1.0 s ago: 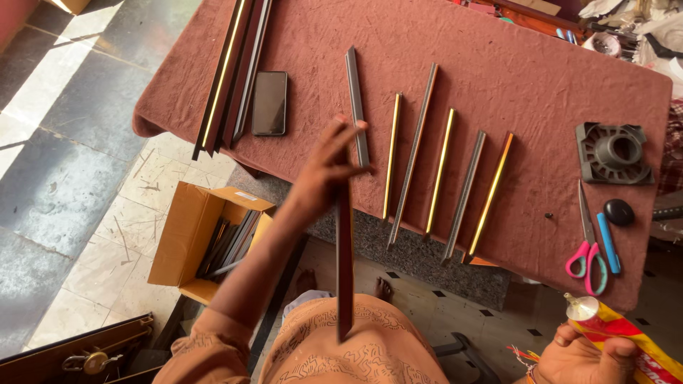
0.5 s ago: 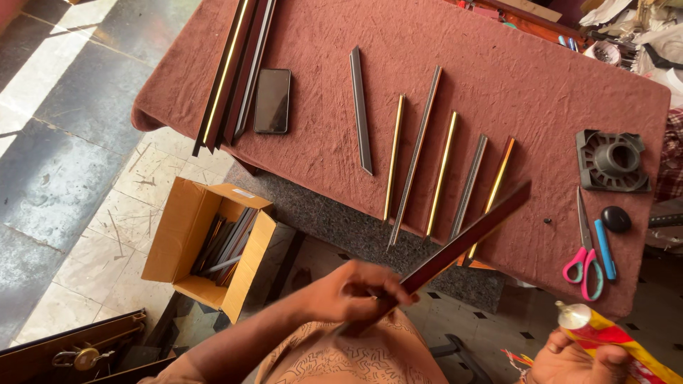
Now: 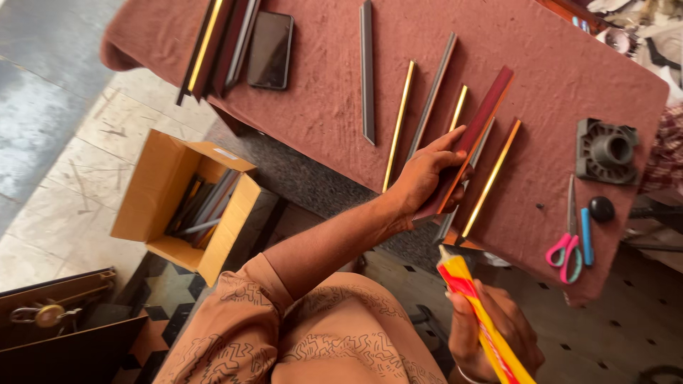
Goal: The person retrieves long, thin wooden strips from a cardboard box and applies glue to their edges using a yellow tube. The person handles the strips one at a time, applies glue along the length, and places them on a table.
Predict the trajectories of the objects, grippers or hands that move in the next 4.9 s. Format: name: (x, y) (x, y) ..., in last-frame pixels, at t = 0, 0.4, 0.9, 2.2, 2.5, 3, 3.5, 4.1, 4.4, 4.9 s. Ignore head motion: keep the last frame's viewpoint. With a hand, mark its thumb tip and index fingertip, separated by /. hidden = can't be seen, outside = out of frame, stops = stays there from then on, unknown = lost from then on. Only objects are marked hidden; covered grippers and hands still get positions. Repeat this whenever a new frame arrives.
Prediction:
long maroon strip with gold edge: (470, 147) (471, 150) (472, 146) (469, 148) (470, 149) (471, 149) (478, 115) (380, 173) (374, 183) (371, 182)
yellow and red glue tube: (483, 323) (454, 307) (449, 305) (453, 308) (464, 305) (461, 303) (530, 301) (600, 333) (526, 327) (501, 319)
left hand: (460, 158)/(466, 128) (463, 158)/(471, 133) (463, 156)/(472, 131) (466, 159)/(470, 131) (467, 160)/(471, 131) (466, 160)/(471, 132) (443, 158)/(454, 147) (397, 183)/(448, 155) (420, 221)/(456, 190) (417, 231)/(456, 203)
right hand: (458, 291)/(472, 292) (430, 265)/(451, 257) (430, 267)/(447, 259) (433, 269)/(451, 261) (444, 266)/(462, 260) (441, 266)/(459, 258) (513, 292)/(508, 280) (573, 307)/(573, 301) (506, 295)/(521, 289) (481, 282)/(508, 274)

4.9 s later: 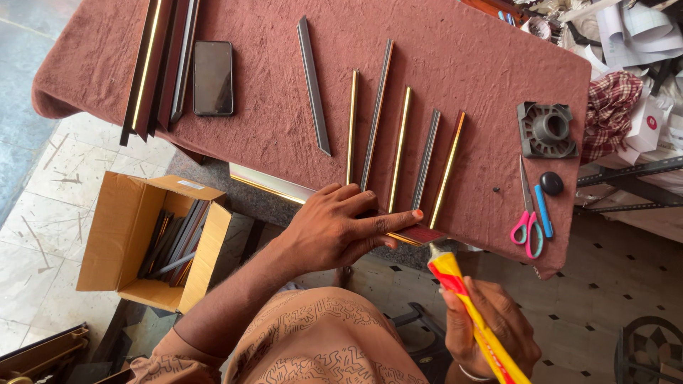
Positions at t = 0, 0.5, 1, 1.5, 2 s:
yellow and red glue tube: (477, 323) (476, 325) (484, 321) (488, 322) (492, 322)
right hand: (454, 288)/(478, 277) (450, 294)/(466, 290) (465, 288)/(482, 281) stops

